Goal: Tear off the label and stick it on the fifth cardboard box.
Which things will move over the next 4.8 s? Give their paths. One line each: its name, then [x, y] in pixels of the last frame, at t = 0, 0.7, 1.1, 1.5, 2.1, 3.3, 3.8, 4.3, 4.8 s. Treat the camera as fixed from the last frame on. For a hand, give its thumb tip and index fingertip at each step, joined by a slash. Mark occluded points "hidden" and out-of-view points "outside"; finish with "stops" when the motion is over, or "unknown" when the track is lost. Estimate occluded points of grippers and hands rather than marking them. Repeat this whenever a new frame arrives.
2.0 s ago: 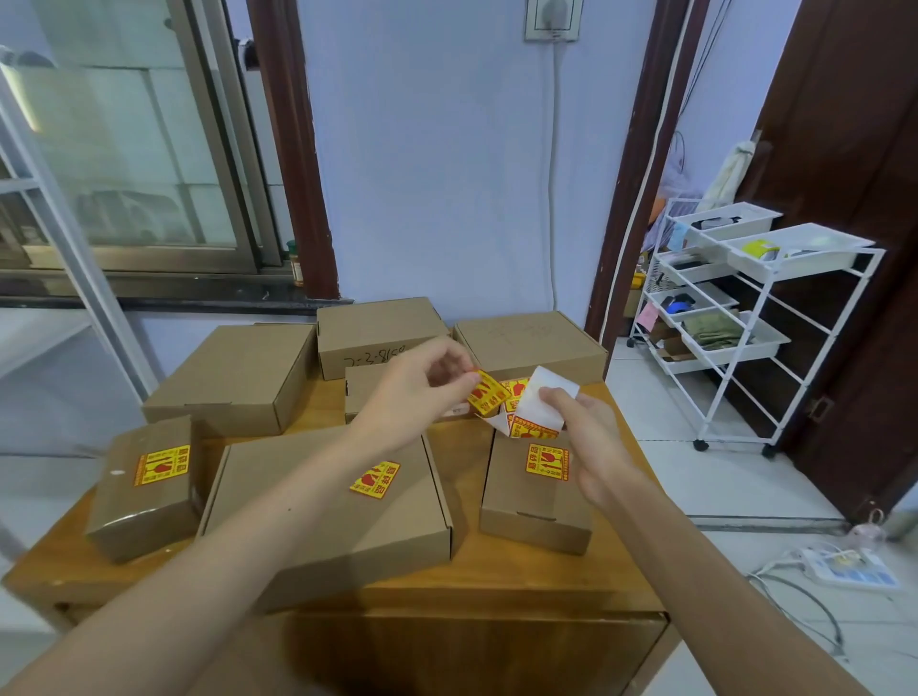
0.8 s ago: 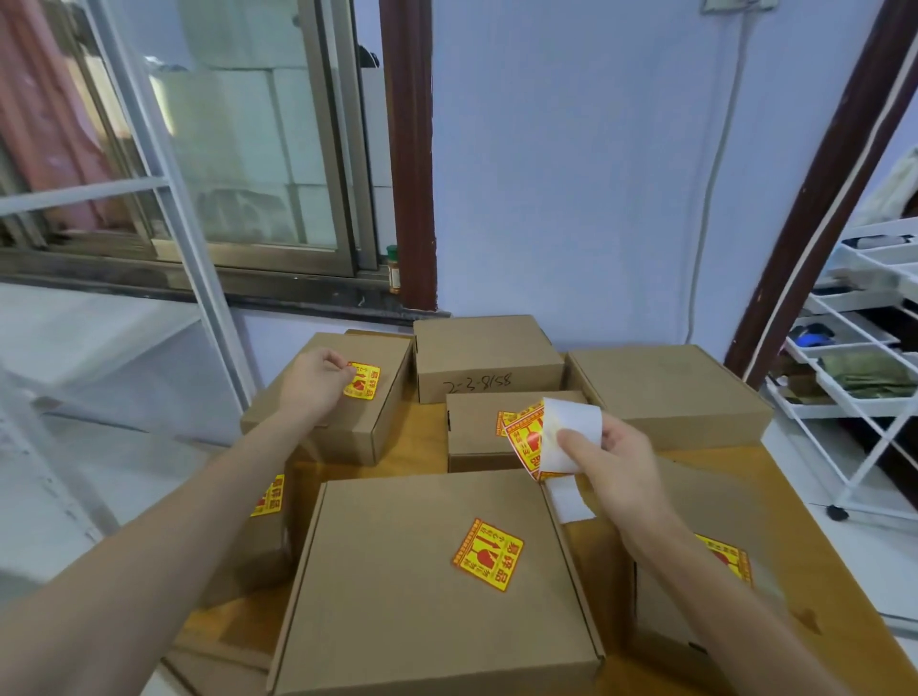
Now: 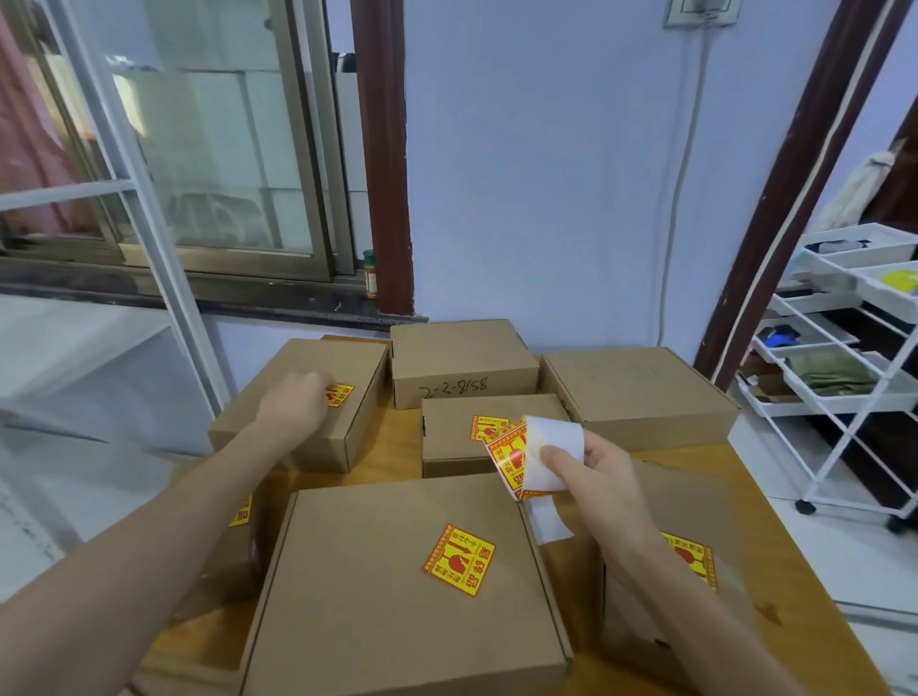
white backing strip of labels: [542, 459] [585, 470] [591, 470] [591, 484] [586, 488] [586, 493] [590, 496] [600, 491] [595, 473]
yellow and red fragile label: hidden hidden [612, 472] [614, 469] [606, 466] [599, 462] [606, 469] [611, 463] [603, 439]
left hand: [322, 389]/[332, 390] [604, 468]/[590, 380] [599, 445]/[551, 351] [611, 451]/[608, 428] [601, 443]/[605, 433] [623, 474]/[593, 459] [629, 473]/[594, 461] [619, 465]/[606, 466] [578, 421]/[578, 430]
right hand: [544, 446]/[537, 437] [603, 429]/[573, 444] [594, 486]/[584, 449] [599, 471]/[589, 454] [602, 480]/[589, 450] [605, 492]/[586, 448] [607, 491]/[589, 453] [615, 489]/[601, 449] [621, 463]/[622, 427]

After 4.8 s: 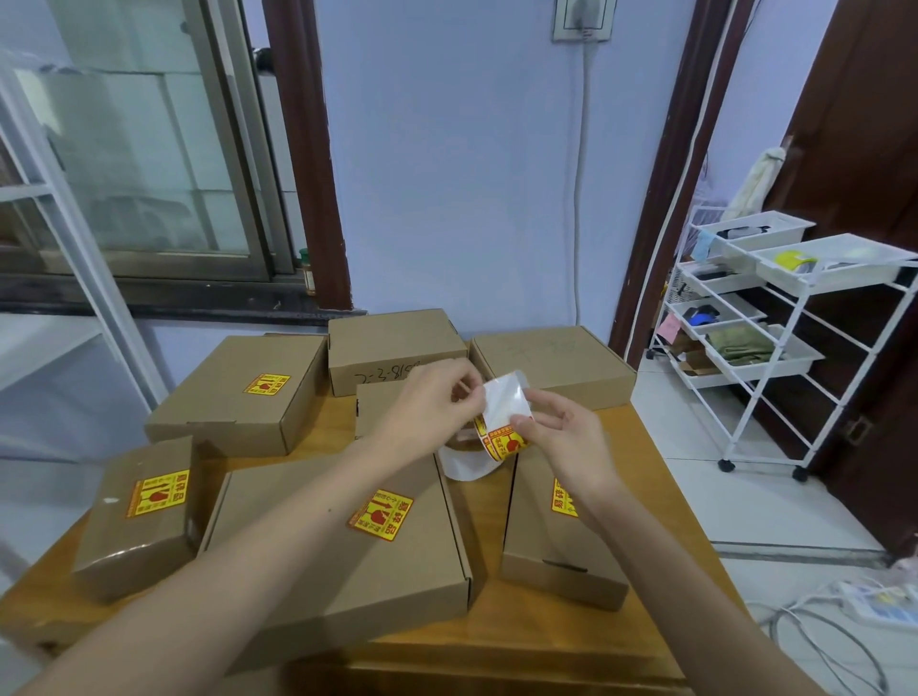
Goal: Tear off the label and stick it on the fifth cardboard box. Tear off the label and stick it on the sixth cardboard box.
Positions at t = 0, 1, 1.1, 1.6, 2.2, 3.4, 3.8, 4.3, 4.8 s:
white backing strip of labels: [496, 431] [498, 400] [496, 397] [489, 398] [494, 398] [529, 428] [544, 426] [548, 424] [549, 409]
yellow and red fragile label: [495, 397] [394, 337] [392, 339] [386, 344] stops
yellow and red fragile label: [502, 442] [500, 412] [500, 408] [492, 408] [497, 405] [530, 403] [540, 410] [549, 407] [470, 375]
left hand: [480, 387]/[482, 395] [379, 339]/[378, 333] [378, 338]/[375, 332] [382, 342]/[377, 343] [480, 347]/[482, 326] [538, 410]/[544, 361] [559, 415]/[542, 407] [539, 404]/[538, 415] [451, 366]/[460, 370]
right hand: [516, 419]/[520, 390] [510, 390]/[521, 356] [510, 385]/[523, 351] [501, 387]/[513, 350] [504, 381]/[519, 351] [539, 423]/[532, 415] [538, 424]/[533, 423] [540, 426]/[534, 431] [579, 410]/[571, 397]

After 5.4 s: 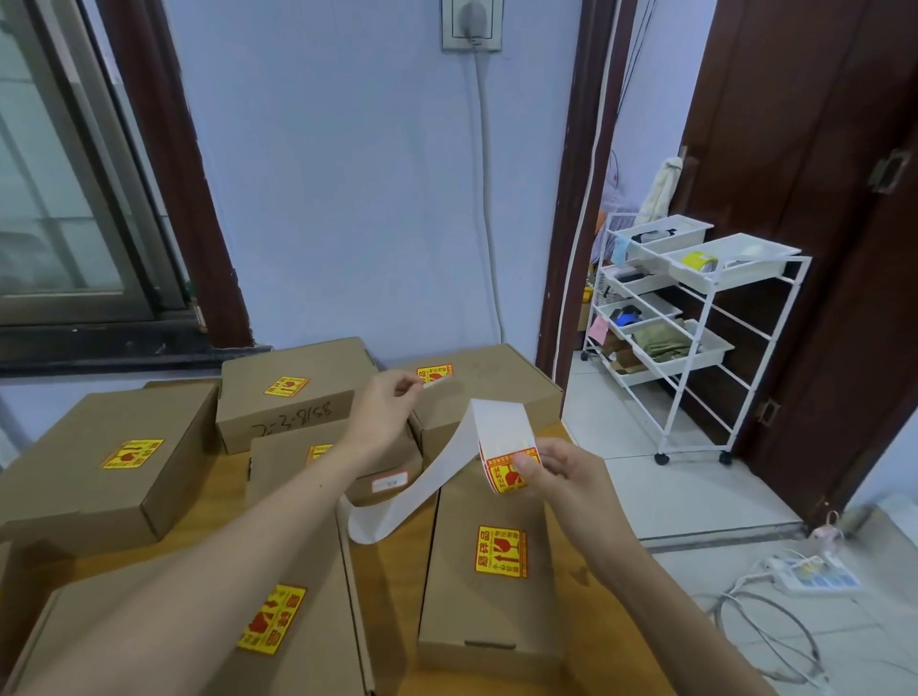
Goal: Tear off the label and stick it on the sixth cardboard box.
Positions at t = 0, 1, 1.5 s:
white backing strip of labels: [480, 433] [489, 431] [510, 469]
yellow and red fragile label: [433, 375] [450, 391] [454, 400]
left hand: [418, 383]/[424, 380] [463, 417]/[468, 398] [437, 427]/[458, 416]
right hand: [518, 453]/[509, 444] [547, 457]/[537, 452] [591, 523]/[582, 527]

